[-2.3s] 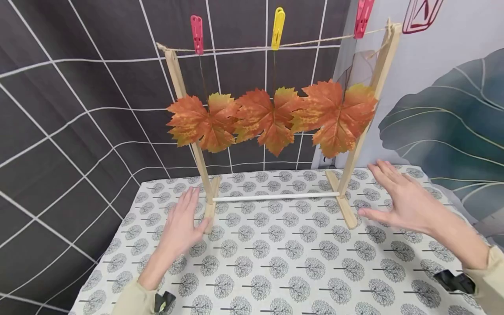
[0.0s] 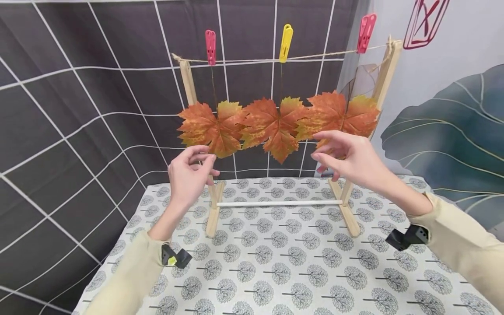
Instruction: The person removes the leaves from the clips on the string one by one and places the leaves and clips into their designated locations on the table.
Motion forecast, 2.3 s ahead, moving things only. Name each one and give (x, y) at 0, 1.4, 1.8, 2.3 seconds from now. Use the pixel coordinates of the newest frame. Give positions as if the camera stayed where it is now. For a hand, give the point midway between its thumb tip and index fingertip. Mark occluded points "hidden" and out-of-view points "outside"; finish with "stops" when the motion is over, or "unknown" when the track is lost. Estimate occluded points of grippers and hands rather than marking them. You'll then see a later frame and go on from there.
left hand: (215, 153) (214, 123) (214, 113) (212, 103)
right hand: (317, 149) (283, 110) (271, 94) (256, 76)

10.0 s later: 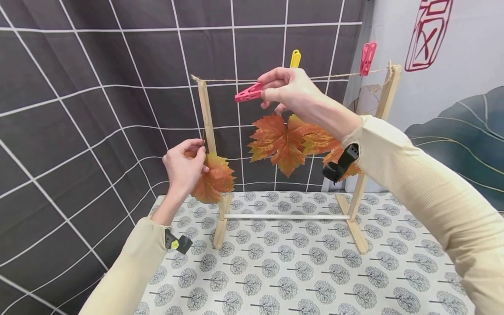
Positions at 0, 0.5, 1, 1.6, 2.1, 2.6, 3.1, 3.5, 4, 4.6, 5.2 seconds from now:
orange maple leaf: (209, 179) (208, 190) (208, 199) (206, 210) (207, 216) (208, 225) (205, 232) (205, 237) (205, 242) (203, 247) (201, 255)
pink plastic clothespin: (249, 93) (255, 98) (266, 107) (278, 117) (293, 130) (306, 151) (323, 164) (332, 174) (336, 185) (351, 197) (357, 211)
left hand: (206, 144) (206, 155) (208, 165) (209, 173) (211, 180) (213, 187) (216, 194) (217, 197) (219, 203) (218, 208) (221, 215)
right hand: (264, 89) (272, 95) (284, 105) (295, 116) (309, 130) (321, 149) (338, 165) (348, 175) (352, 186) (367, 199) (372, 213)

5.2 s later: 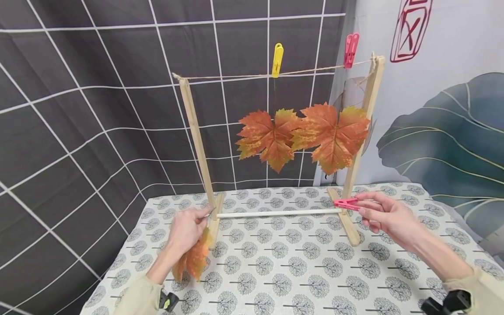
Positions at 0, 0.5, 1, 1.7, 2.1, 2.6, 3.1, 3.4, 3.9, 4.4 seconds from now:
orange maple leaf: (193, 256) (196, 260) (198, 262) stops
pink plastic clothespin: (346, 204) (342, 212) (340, 218) (336, 224) (334, 228) (334, 233) (334, 239) (334, 242) (333, 245) (333, 249)
left hand: (212, 216) (217, 221) (220, 225) (223, 231) (224, 233) (226, 236) (228, 239) (229, 240) (229, 242) (230, 244)
right hand: (362, 205) (358, 215) (355, 220) (351, 226) (348, 232) (349, 235) (347, 242) (347, 244) (346, 247) (345, 249)

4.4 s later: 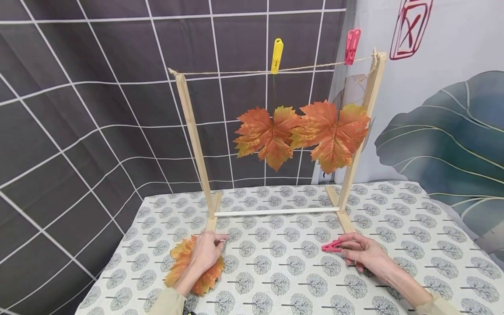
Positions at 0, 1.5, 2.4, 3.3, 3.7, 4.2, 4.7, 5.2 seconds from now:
left hand: (228, 243) (232, 237) (247, 201) (255, 169) (258, 151) (262, 132) (266, 119) (267, 111)
right hand: (344, 248) (353, 235) (348, 199) (349, 172) (341, 155) (333, 130) (330, 113) (326, 95)

